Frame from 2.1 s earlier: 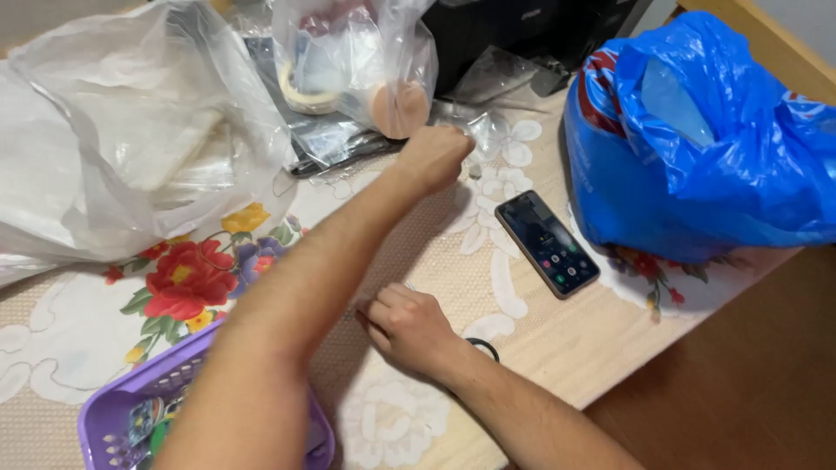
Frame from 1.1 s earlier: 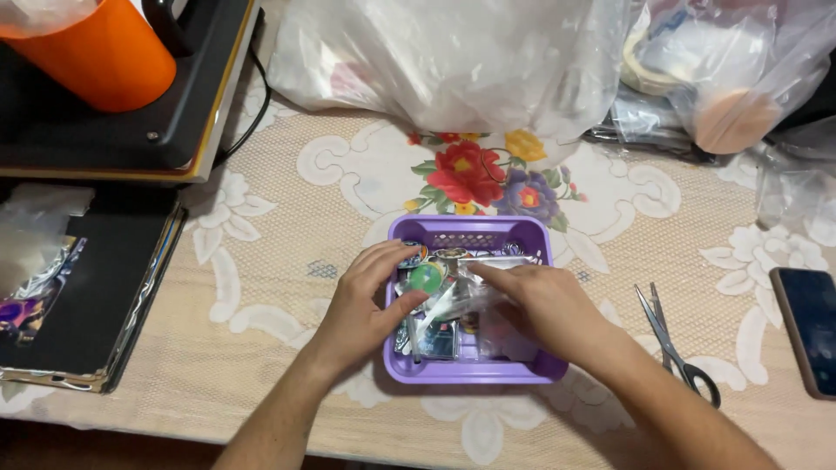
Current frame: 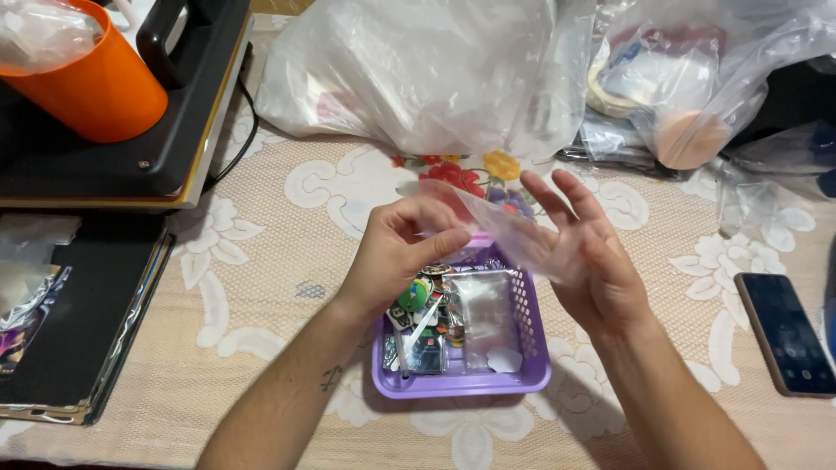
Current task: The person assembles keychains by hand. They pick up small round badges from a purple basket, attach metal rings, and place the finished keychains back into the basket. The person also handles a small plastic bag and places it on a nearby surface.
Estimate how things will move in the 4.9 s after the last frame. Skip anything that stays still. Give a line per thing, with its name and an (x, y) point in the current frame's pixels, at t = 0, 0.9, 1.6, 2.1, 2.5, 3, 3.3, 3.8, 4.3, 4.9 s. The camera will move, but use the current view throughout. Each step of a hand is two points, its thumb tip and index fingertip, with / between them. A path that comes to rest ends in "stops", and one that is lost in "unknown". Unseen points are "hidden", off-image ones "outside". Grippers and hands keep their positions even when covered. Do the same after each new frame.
empty clear plastic bag: (503, 228) (406, 187) (298, 207) (349, 223) (468, 270) (537, 277) (569, 288) hidden hidden hidden
packet of small clear bags: (486, 313) (487, 323) (484, 300) (590, 259) (582, 288) stops
left hand: (477, 238)/(459, 236) (350, 180)/(344, 166) (239, 148)/(243, 145) (298, 166)/(291, 163) (432, 245)/(432, 229) (480, 300)/(491, 307) (473, 288)/(539, 275) (471, 219)/(480, 207) (448, 249)/(456, 243) (361, 259)/(366, 253)
right hand: (574, 239)/(551, 181) (496, 312)/(470, 280) (505, 295)/(487, 278) (607, 261)/(605, 241) (486, 370)/(485, 259) (589, 238)/(531, 234) (573, 273)/(558, 261) (526, 114)/(543, 97) (553, 243)/(553, 232) (399, 354)/(402, 356)

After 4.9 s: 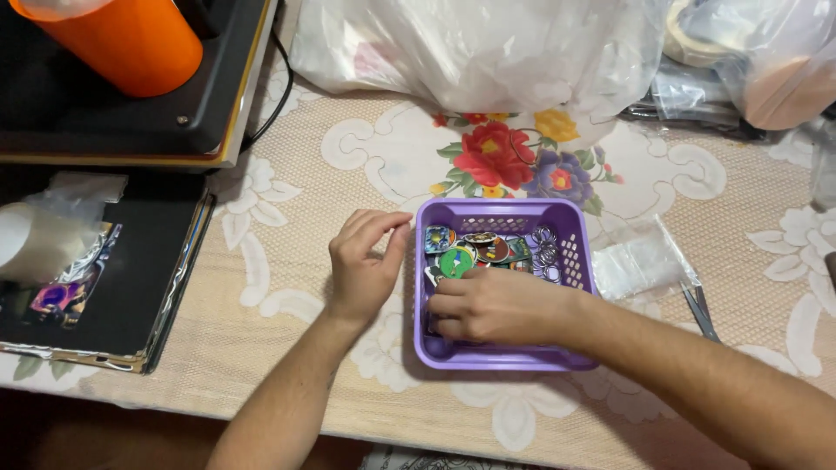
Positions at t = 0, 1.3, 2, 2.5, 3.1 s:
white ballpoint pen: hidden (726, 195) outside stops
cartoon panda sticker: hidden hidden (618, 322) (606, 357) (581, 407)
left hand: (406, 223)/(412, 216) (520, 313)/(527, 308) (610, 330)/(598, 328) (599, 364)/(614, 351) (573, 413)/(563, 399)
right hand: (445, 323)/(448, 325) (729, 210)/(745, 221) (718, 250)/(725, 223) (598, 359)/(595, 349) (599, 412)/(592, 404)

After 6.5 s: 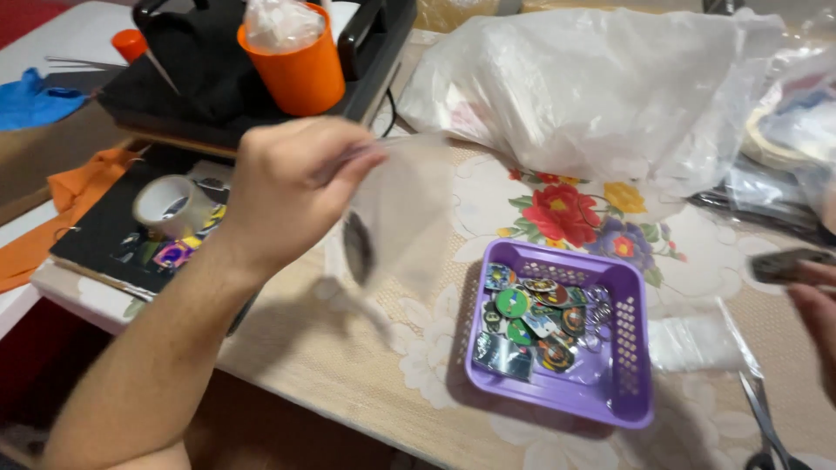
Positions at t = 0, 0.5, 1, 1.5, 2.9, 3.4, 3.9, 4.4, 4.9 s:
cartoon panda sticker: (788, 266) outside outside outside outside outside hidden hidden hidden
clear bag of stickers: (385, 215) (789, 233) (687, 209) (753, 252) outside outside outside outside outside
left hand: (382, 151)/(371, 155) (775, 174)/(755, 162) (765, 116)/(741, 115) (717, 198)/(733, 194) (783, 330)/(736, 302) outside/(771, 321) outside/(813, 338) outside outside
right hand: (799, 286)/(786, 264) outside (784, 223)/outside outside outside outside (835, 395)/outside (809, 334)/outside outside

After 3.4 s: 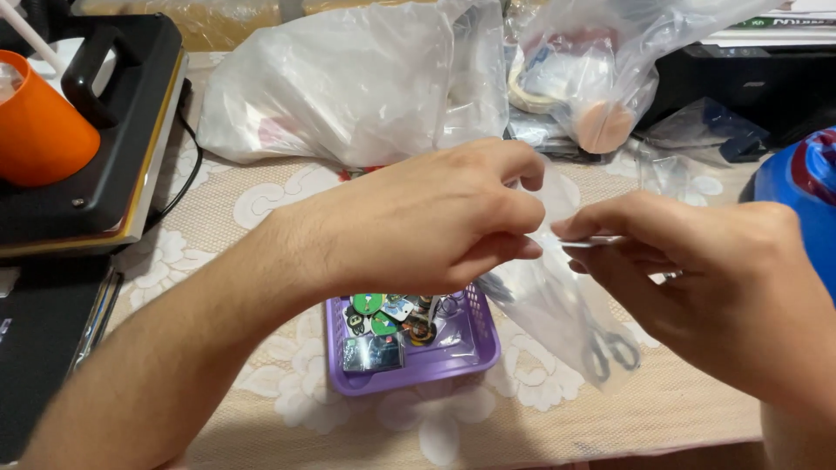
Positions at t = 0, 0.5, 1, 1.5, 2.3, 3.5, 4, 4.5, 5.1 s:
clear bag of stickers: (555, 287) (554, 296) (608, 222) (545, 242) (393, 205) (490, 229) (452, 249) (438, 287) (0, 348)
left hand: (537, 254)/(488, 249) (557, 254)/(509, 252) (583, 247)/(534, 245) (560, 196)/(481, 192) (222, 306)/(342, 175) (385, 296)/(377, 252) (408, 292)/(352, 226) (364, 354)/(329, 239) outside
right hand: (585, 250)/(577, 244) (576, 282)/(598, 298) (543, 244)/(569, 266) (557, 273)/(610, 90) (407, 123)/(378, 118) (691, 80)/(544, 70) (448, 251)/(443, 250) (435, 291)/(411, 277) (254, 379)/(226, 328)

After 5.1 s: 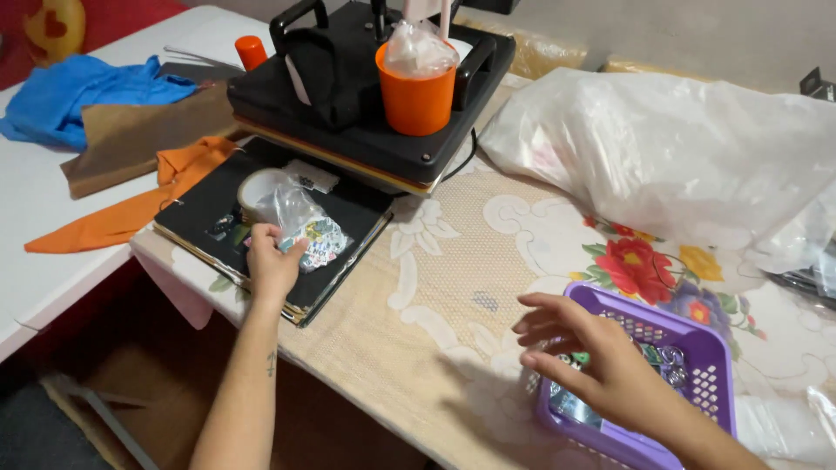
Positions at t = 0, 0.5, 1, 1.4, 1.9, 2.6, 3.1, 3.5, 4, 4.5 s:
left hand: (305, 241)/(281, 238) (417, 245)/(411, 241) (585, 332)/(581, 287) (584, 290)/(586, 285) (594, 278)/(588, 264) (610, 287)/(627, 268) (601, 284)/(590, 233) (598, 302)/(590, 247) (555, 305)/(556, 279) (552, 333)/(551, 293)
right hand: (526, 360)/(518, 306) outside outside outside (746, 388)/(748, 370) (599, 306)/(602, 300) (617, 307)/(610, 292) (613, 316)/(605, 304) (608, 289)/(608, 268) (593, 299)/(593, 273)

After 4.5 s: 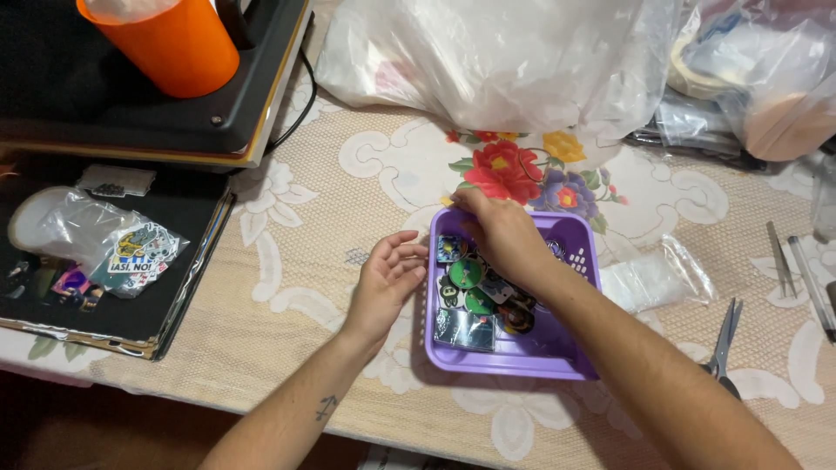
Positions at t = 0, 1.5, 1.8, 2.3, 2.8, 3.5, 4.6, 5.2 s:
purple plastic basket: (515, 292) (515, 298) (503, 295) (492, 307) (507, 333) (527, 289) stops
left hand: (424, 277)/(415, 234) (556, 384)/(563, 369) (521, 394)/(537, 379) (502, 417)/(517, 391) (537, 418)/(542, 410) (659, 253)/(671, 232) (822, 240)/(829, 233) outside
right hand: (463, 226)/(454, 198) (618, 406)/(603, 386) (638, 405)/(621, 383) (634, 354)/(638, 278) (539, 238)/(527, 205) (683, 274)/(667, 274) outside outside

